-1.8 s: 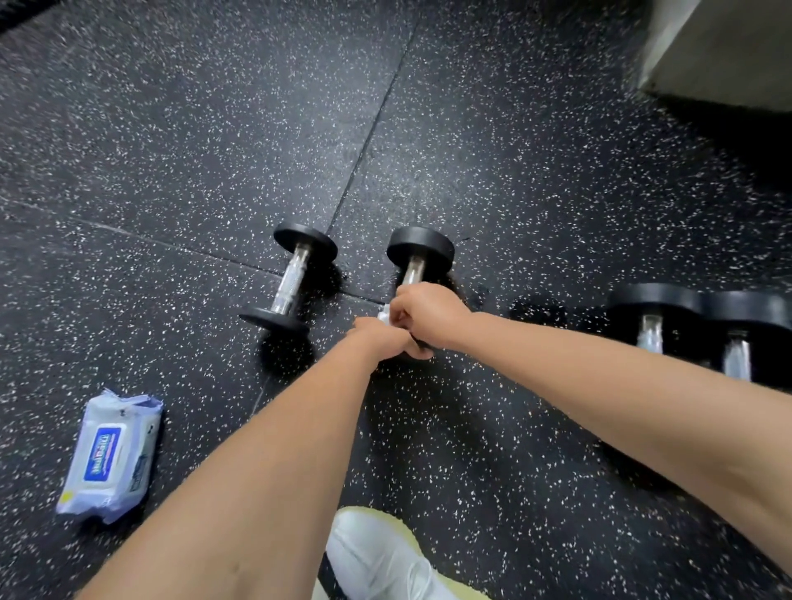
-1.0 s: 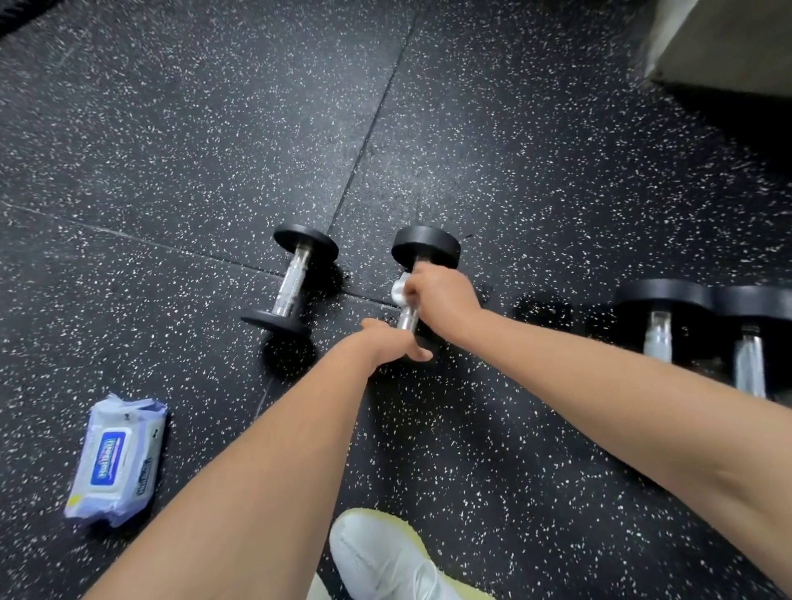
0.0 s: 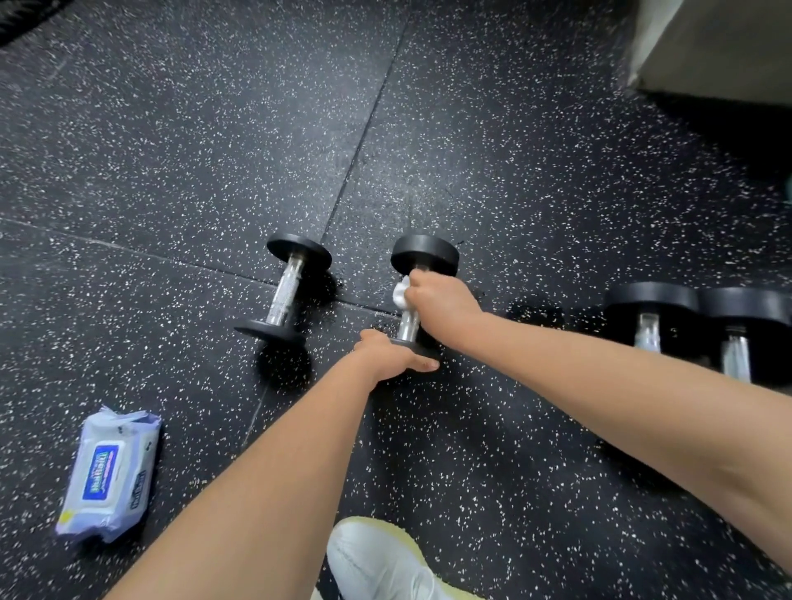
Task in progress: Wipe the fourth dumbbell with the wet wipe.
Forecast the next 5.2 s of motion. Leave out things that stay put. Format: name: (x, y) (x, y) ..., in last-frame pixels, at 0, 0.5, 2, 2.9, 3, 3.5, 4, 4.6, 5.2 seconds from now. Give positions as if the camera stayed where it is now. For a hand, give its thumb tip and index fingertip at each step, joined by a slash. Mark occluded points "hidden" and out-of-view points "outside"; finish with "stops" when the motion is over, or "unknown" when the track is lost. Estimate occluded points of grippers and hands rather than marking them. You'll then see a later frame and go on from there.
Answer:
black dumbbell with thick ends: (413, 303) (418, 304) (426, 299) (433, 302) (433, 302) (436, 300) (440, 300) (444, 304) (446, 309)
white wet wipe: (401, 293) (405, 300) (407, 318) (416, 308) (412, 330) (418, 322) (420, 325) (430, 318) (434, 294)
left hand: (438, 365)/(368, 336) (440, 366)/(377, 337) (441, 363)/(372, 340) (457, 372)/(379, 339) (460, 372)/(382, 341) (457, 363)/(388, 339) (464, 367)/(387, 338) (462, 369)/(392, 339) (470, 371)/(395, 336)
right hand: (429, 307)/(419, 302) (433, 310)/(422, 307) (435, 327)/(427, 331) (448, 321)/(436, 320) (446, 346)/(438, 347) (451, 335)/(442, 335) (448, 332)/(439, 335) (455, 323)/(448, 326) (456, 304)/(446, 303)

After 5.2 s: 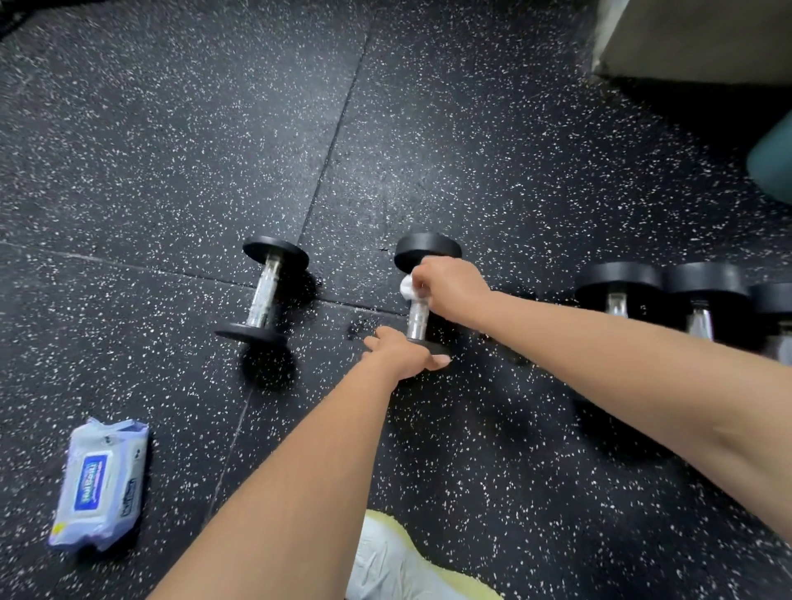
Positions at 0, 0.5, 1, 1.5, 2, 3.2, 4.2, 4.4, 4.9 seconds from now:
black dumbbell with thick ends: (421, 301) (421, 300) (421, 301) (433, 304) (431, 304) (437, 303) (447, 305) stops
white wet wipe: (408, 287) (410, 284) (411, 281) (420, 288) (415, 298) (426, 274) (434, 285) (432, 304) (434, 308)
left hand: (445, 359)/(373, 330) (447, 361)/(374, 327) (431, 350)/(376, 330) (461, 363)/(381, 340) (461, 364)/(379, 339) (467, 367)/(384, 336) (470, 357)/(398, 329) (474, 361)/(400, 330) (478, 359)/(400, 331)
right hand: (430, 295)/(420, 294) (434, 292)/(427, 294) (441, 289)/(430, 289) (455, 294)/(446, 298) (439, 302)/(433, 305) (455, 286)/(438, 278) (456, 292)/(449, 285) (461, 318)/(454, 313) (459, 322)/(453, 315)

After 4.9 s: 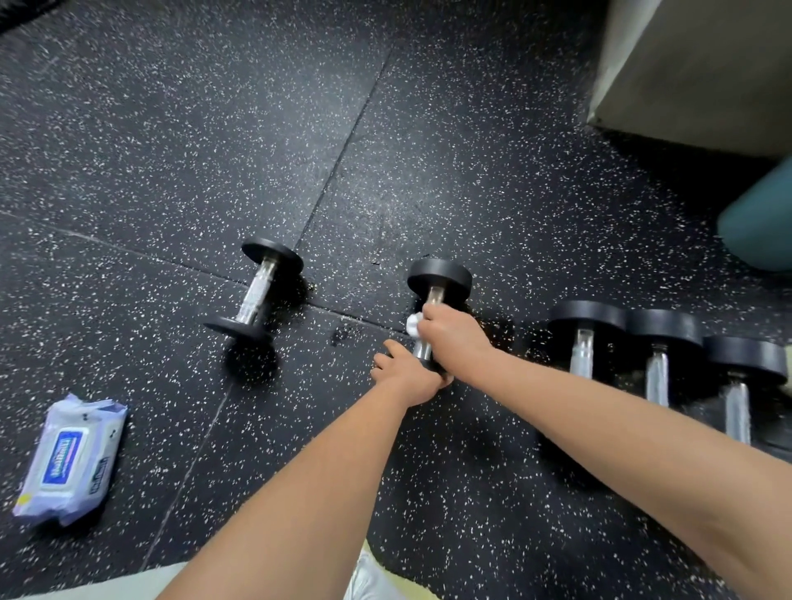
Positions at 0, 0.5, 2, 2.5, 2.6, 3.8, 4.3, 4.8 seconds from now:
black dumbbell with thick ends: (429, 322) (429, 320) (443, 322) (442, 321) (441, 324) (453, 330) stops
white wet wipe: (415, 324) (410, 345) (422, 345) (427, 324) (428, 319) (442, 311) (444, 310) (450, 307)
left hand: (450, 377)/(381, 342) (445, 380)/(385, 343) (462, 387)/(399, 347) (455, 381)/(400, 341) (452, 376)/(401, 341) (474, 389)/(411, 342) (462, 380)/(411, 341) (469, 379)/(404, 346)
right hand: (437, 341)/(432, 333) (442, 363)/(435, 363) (453, 356)/(446, 359) (457, 340)/(447, 336) (459, 331)/(448, 329) (463, 326)/(454, 325) (467, 323)/(458, 323) (472, 319)/(465, 319)

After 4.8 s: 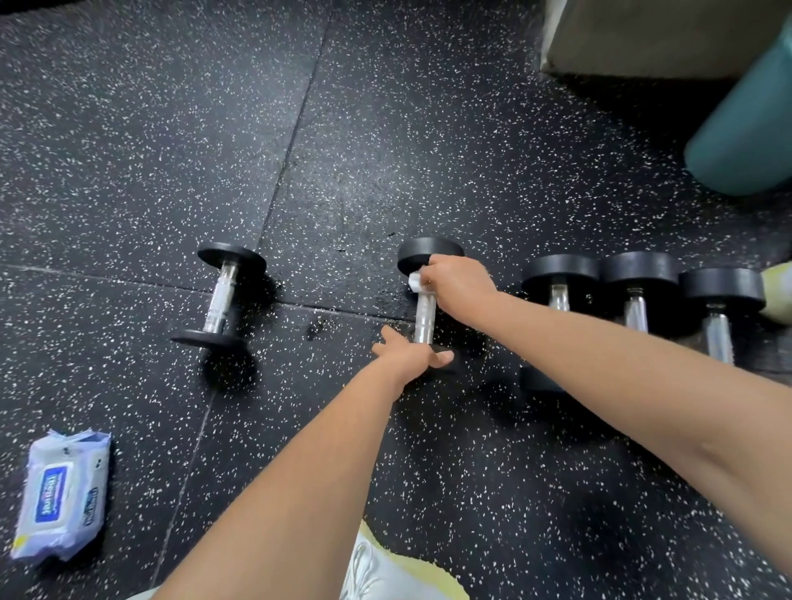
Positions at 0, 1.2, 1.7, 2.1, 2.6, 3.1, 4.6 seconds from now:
black dumbbell with thick ends: (427, 307) (433, 301) (443, 301) (441, 304) (443, 304) (449, 305) (458, 307)
white wet wipe: (417, 282) (417, 329) (429, 321) (428, 300) (430, 302) (433, 299) (441, 291)
left hand: (445, 352)/(377, 329) (450, 358)/(391, 323) (476, 362)/(407, 323) (462, 354)/(400, 323) (473, 358)/(401, 326) (475, 361)/(409, 323) (493, 372)/(419, 326)
right hand: (441, 291)/(434, 292) (456, 348)/(444, 345) (464, 328)/(456, 332) (459, 306)/(449, 309) (460, 314)/(450, 312) (461, 308)/(454, 307) (470, 300)/(459, 300)

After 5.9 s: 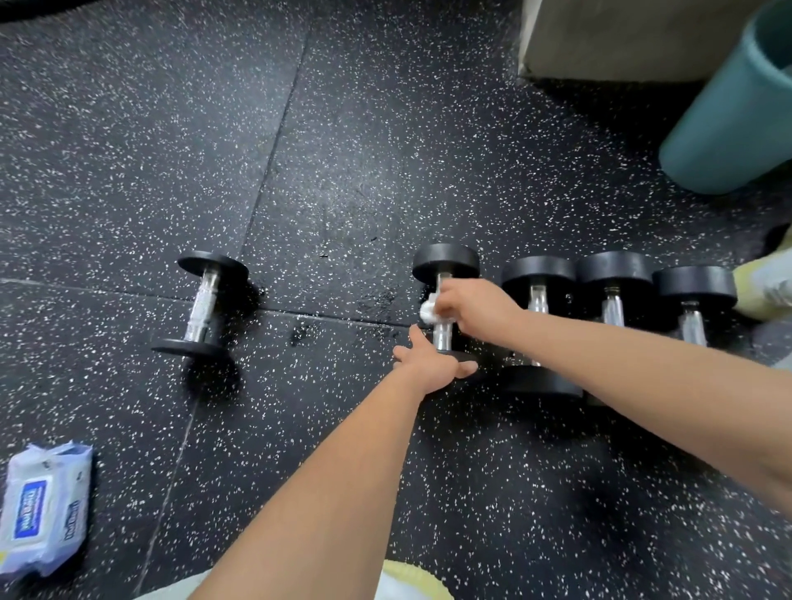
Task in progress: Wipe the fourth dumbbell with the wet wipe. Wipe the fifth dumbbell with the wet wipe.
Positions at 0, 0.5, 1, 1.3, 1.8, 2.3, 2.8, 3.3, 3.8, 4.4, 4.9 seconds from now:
black dumbbell with thick ends: (443, 309) (445, 308) (450, 308) (457, 312) (459, 313) (465, 313) (464, 314) (467, 312) (464, 302) stops
white wet wipe: (429, 310) (429, 317) (437, 326) (449, 297) (450, 302) (459, 288) (462, 291) (468, 340) (340, 366) (191, 361) (114, 331)
left hand: (471, 367)/(407, 327) (472, 366)/(412, 325) (474, 360)/(407, 336) (489, 364)/(415, 334) (489, 361)/(421, 330) (500, 364)/(433, 335) (500, 366)/(447, 338) (489, 400)/(437, 341) (354, 376)/(339, 361) (191, 334)/(200, 334) (108, 314)/(104, 314)
right hand: (457, 316)/(445, 319) (458, 321)/(449, 324) (466, 328)/(459, 332) (477, 306)/(467, 307) (477, 316)/(470, 317) (489, 294)/(480, 297) (487, 304)/(479, 306) (491, 358)/(489, 354) (353, 382)/(336, 382) (187, 379)/(180, 378) (97, 326)/(112, 313)

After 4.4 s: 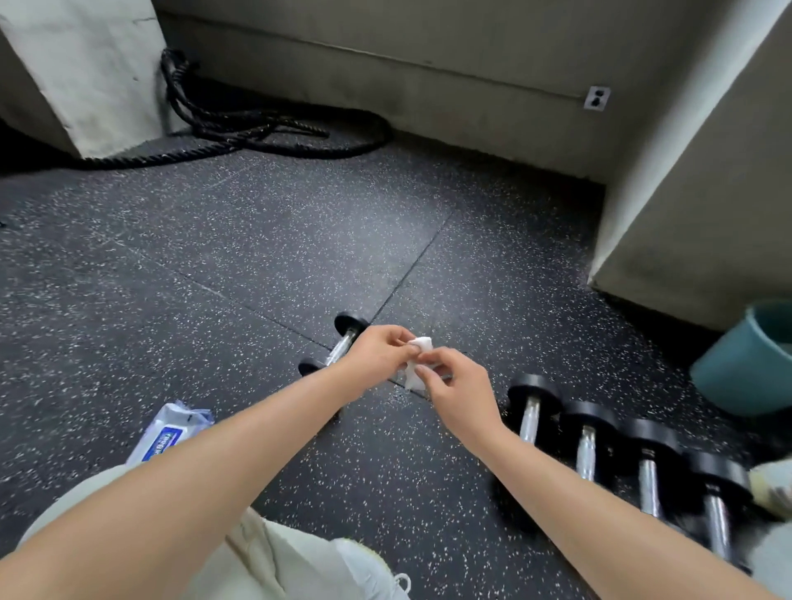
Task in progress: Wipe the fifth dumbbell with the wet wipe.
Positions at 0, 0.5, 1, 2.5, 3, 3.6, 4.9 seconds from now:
white wet wipe: (418, 361) (372, 334) (365, 341) (329, 331) (318, 354) (330, 342) (331, 342)
left hand: (419, 349)/(420, 351) (371, 325)/(368, 324) (342, 355)/(329, 345) (346, 381)/(300, 359) (343, 384)/(304, 362) (343, 383)/(302, 359) (336, 371)/(301, 354)
right hand: (421, 367)/(417, 366) (374, 328)/(380, 324) (365, 334)/(371, 331) (337, 332)/(335, 329) (326, 360)/(325, 365) (338, 347)/(339, 349) (346, 352)/(341, 349)

